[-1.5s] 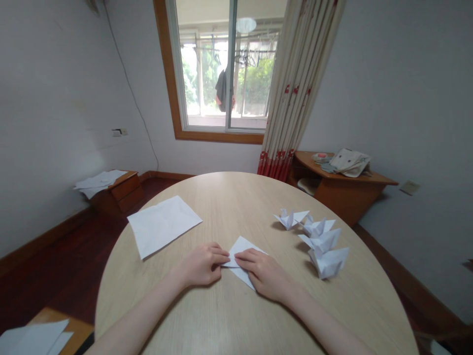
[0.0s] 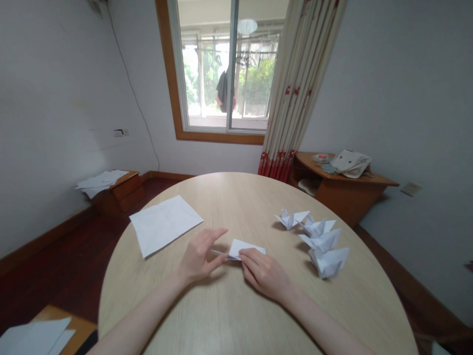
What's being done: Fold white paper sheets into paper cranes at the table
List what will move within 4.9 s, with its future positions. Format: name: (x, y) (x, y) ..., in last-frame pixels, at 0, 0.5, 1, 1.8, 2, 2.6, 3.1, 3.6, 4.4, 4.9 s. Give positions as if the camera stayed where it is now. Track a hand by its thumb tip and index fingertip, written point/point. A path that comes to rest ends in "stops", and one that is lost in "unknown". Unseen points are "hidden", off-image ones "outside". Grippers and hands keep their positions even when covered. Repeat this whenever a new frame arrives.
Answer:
partly folded white paper: (246, 252) (238, 246) (242, 254) (238, 267) (238, 268) (238, 271) (238, 270) (238, 271) (239, 266) (239, 263)
left hand: (225, 254)/(228, 234) (232, 250)/(234, 248) (232, 248)/(232, 250) (228, 254)/(232, 241) (228, 255)/(234, 250) (226, 259)/(236, 263) (234, 303)/(236, 263) (235, 301)/(236, 263) (237, 274)/(235, 256) (242, 278)/(233, 246)
right hand: (245, 263)/(237, 261) (251, 256)/(239, 252) (253, 250)/(249, 251) (249, 253)/(245, 254) (250, 255)/(245, 251) (247, 264)/(235, 262) (245, 296)/(237, 260) (248, 310)/(238, 259) (246, 275)/(241, 263) (256, 256)/(247, 251)

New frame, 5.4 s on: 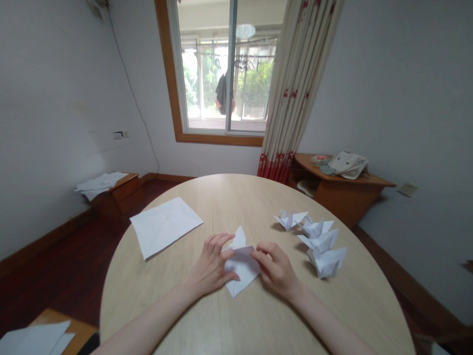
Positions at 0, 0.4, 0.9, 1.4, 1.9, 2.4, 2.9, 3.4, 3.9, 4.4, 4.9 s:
partly folded white paper: (240, 263) (240, 262) (239, 261) (237, 256) (238, 250) (241, 246) (244, 247) (243, 251) stops
left hand: (242, 278)/(236, 254) (243, 280)/(240, 245) (240, 277)/(238, 249) (238, 270)/(235, 250) (234, 261)/(236, 258) (237, 266)/(232, 267) (237, 264)/(230, 265) (236, 262)/(231, 266) (235, 262)/(234, 260) (233, 263)/(232, 261) (230, 262)/(233, 261)
right hand: (261, 258)/(247, 254) (258, 255)/(243, 243) (255, 256)/(242, 244) (245, 258)/(240, 254) (249, 260)/(242, 258) (254, 261)/(248, 260) (253, 260)/(252, 263) (253, 256)/(253, 261) (249, 257)/(250, 262) (247, 258)/(249, 262) (252, 258)/(250, 261)

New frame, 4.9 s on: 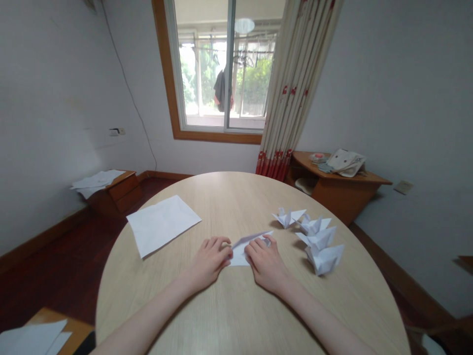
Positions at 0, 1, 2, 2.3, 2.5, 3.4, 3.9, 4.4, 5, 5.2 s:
left hand: (228, 259)/(231, 258) (219, 258)/(239, 258) (229, 262)/(236, 266) (226, 260)/(233, 261) (228, 261)/(235, 261) (228, 262)/(235, 263) (227, 258)/(230, 265) (225, 255)/(235, 242) stops
right hand: (250, 256)/(248, 258) (250, 254)/(247, 257) (246, 262)/(234, 259) (247, 265)/(232, 258) (247, 266)/(232, 258) (245, 268)/(233, 262) (246, 261)/(236, 264) (250, 259)/(236, 248) (246, 260)/(234, 244) (245, 259)/(232, 245)

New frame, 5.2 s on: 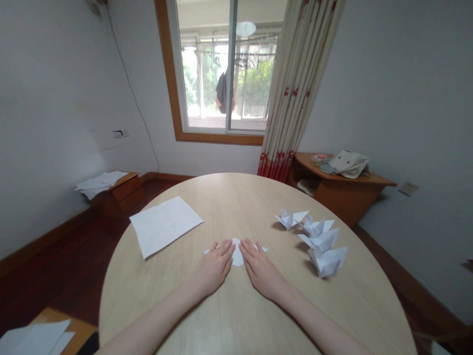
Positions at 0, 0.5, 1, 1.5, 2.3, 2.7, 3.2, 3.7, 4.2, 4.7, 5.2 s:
left hand: (230, 259)/(238, 247) (231, 259)/(237, 247) (232, 266)/(239, 259) (234, 267)/(237, 264) (233, 258)/(233, 262) (232, 258)/(231, 262) (235, 259)/(231, 263) (235, 259)/(230, 263) (234, 260)/(235, 259) (231, 262)/(235, 260) (230, 261)/(241, 260)
right hand: (247, 261)/(234, 246) (248, 261)/(234, 246) (248, 261)/(234, 255) (244, 266)/(234, 257) (243, 260)/(238, 262) (245, 257)/(244, 263) (245, 257)/(245, 261) (244, 257)/(245, 261) (242, 260)/(247, 259) (248, 261)/(249, 260) (250, 259)/(241, 252)

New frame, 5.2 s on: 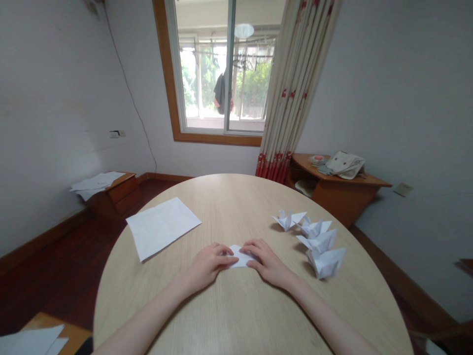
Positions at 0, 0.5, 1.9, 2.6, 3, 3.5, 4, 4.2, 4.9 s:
partly folded white paper: (239, 256) (238, 257) (238, 265) (234, 267) (233, 265) (234, 263) (235, 264) (235, 265) (235, 260)
left hand: (229, 263)/(240, 262) (232, 268)/(241, 262) (237, 271)/(235, 259) (236, 275)/(233, 257) (233, 274)/(234, 259) (231, 264)/(237, 264) (222, 263)/(237, 267) (221, 263)/(236, 266) (235, 267)/(235, 266)
right hand: (248, 261)/(240, 254) (247, 260)/(233, 254) (248, 265)/(237, 264) (249, 257)/(239, 255) (249, 258)/(236, 248) (247, 264)/(231, 253) (244, 274)/(232, 261) (243, 275)/(233, 264) (241, 263)/(233, 263)

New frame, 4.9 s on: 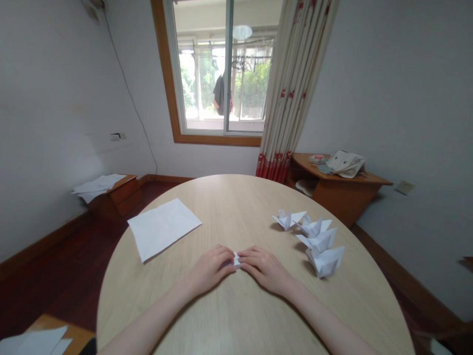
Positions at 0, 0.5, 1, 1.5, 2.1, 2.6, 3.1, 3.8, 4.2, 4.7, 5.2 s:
partly folded white paper: (236, 260) (236, 260) (236, 261) (236, 260) (237, 262) (238, 269) (237, 270) (237, 269) (237, 261) stops
right hand: (242, 263)/(233, 263) (242, 260)/(238, 262) (245, 258)/(239, 260) (246, 261)/(235, 264) (242, 268)/(237, 270) (242, 263)/(238, 270) (243, 262)/(236, 263) (245, 262)/(240, 265) (245, 258)/(241, 262) (245, 262)/(241, 269) (239, 270)/(239, 271)

